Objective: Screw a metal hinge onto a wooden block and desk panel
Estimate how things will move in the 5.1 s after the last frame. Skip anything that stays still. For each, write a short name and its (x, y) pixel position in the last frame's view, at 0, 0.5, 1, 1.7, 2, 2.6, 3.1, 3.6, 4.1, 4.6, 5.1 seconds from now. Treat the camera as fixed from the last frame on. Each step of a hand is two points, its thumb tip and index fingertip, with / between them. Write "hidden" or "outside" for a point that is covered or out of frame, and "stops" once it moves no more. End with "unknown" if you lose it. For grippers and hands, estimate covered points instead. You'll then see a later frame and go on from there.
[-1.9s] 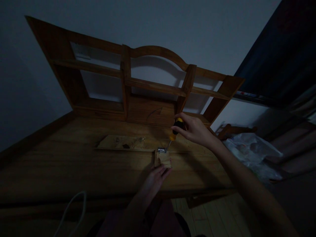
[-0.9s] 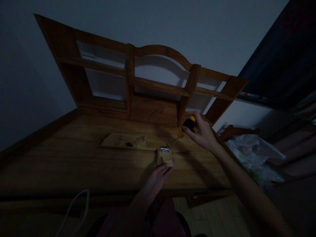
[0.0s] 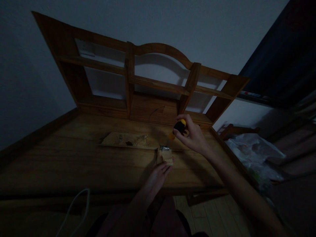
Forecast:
yellow and black screwdriver: (177, 132) (176, 133) (177, 137) (176, 144) (175, 141) (172, 130) stops
right hand: (176, 131)/(176, 121) (176, 132)/(176, 122) (177, 139)/(176, 130) (180, 150)/(176, 141) (176, 145)/(175, 136) (170, 129)/(170, 117) (171, 129)/(170, 117) (175, 128)/(170, 120) (174, 129)/(169, 120) (172, 129)/(169, 119) (171, 130)/(167, 114)

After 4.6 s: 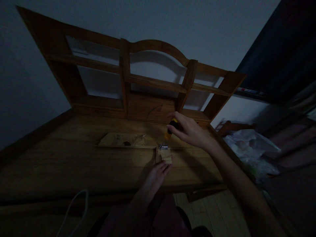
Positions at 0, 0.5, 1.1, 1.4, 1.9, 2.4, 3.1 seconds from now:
right hand: (170, 127)/(167, 117) (169, 129)/(164, 112) (168, 130)/(166, 116) (170, 129)/(166, 119) (169, 130)/(166, 120) (172, 133)/(167, 121) (176, 132)/(172, 122)

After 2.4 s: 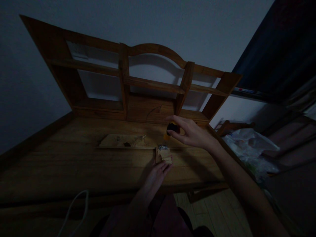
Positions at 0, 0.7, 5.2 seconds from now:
yellow and black screwdriver: (169, 133) (172, 132) (226, 163)
left hand: (166, 163)/(163, 160) (165, 163)/(164, 157) (147, 179)/(147, 171)
right hand: (171, 133)/(165, 122) (174, 132)/(170, 122) (183, 155)/(178, 149)

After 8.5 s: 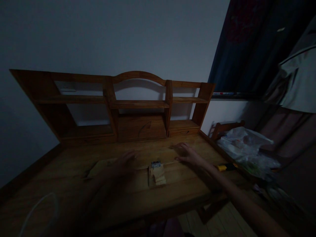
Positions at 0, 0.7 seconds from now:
right hand: (177, 159)/(176, 148) (200, 151)/(198, 146)

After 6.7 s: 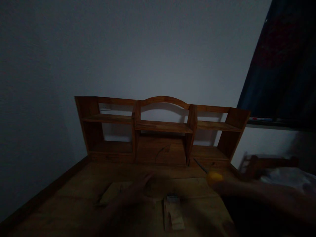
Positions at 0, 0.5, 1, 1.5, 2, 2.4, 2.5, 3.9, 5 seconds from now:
yellow and black screwdriver: hidden hidden (216, 191) (194, 168) (198, 170) (192, 174) (192, 174) (183, 168) (181, 167)

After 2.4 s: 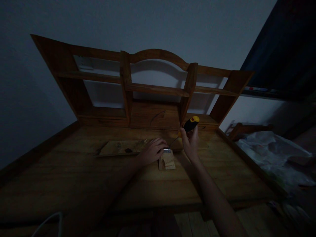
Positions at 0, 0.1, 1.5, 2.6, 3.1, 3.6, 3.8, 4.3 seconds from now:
yellow and black screwdriver: (186, 129) (186, 129) (178, 125) (175, 125) (173, 123) (174, 123) (176, 124) (177, 124)
left hand: (164, 149)/(170, 148) (164, 149)/(170, 148) (165, 148)/(170, 148) (164, 147)/(168, 146) (170, 114)/(173, 107) (185, 116)/(179, 113) (184, 115)/(185, 114) (184, 116)/(185, 114)
right hand: (181, 129)/(187, 126) (181, 129)/(187, 126) (171, 129)/(178, 124) (173, 131)/(175, 125) (171, 132)/(172, 127) (181, 130)/(177, 127) (180, 130)/(176, 131) (173, 135)/(171, 137)

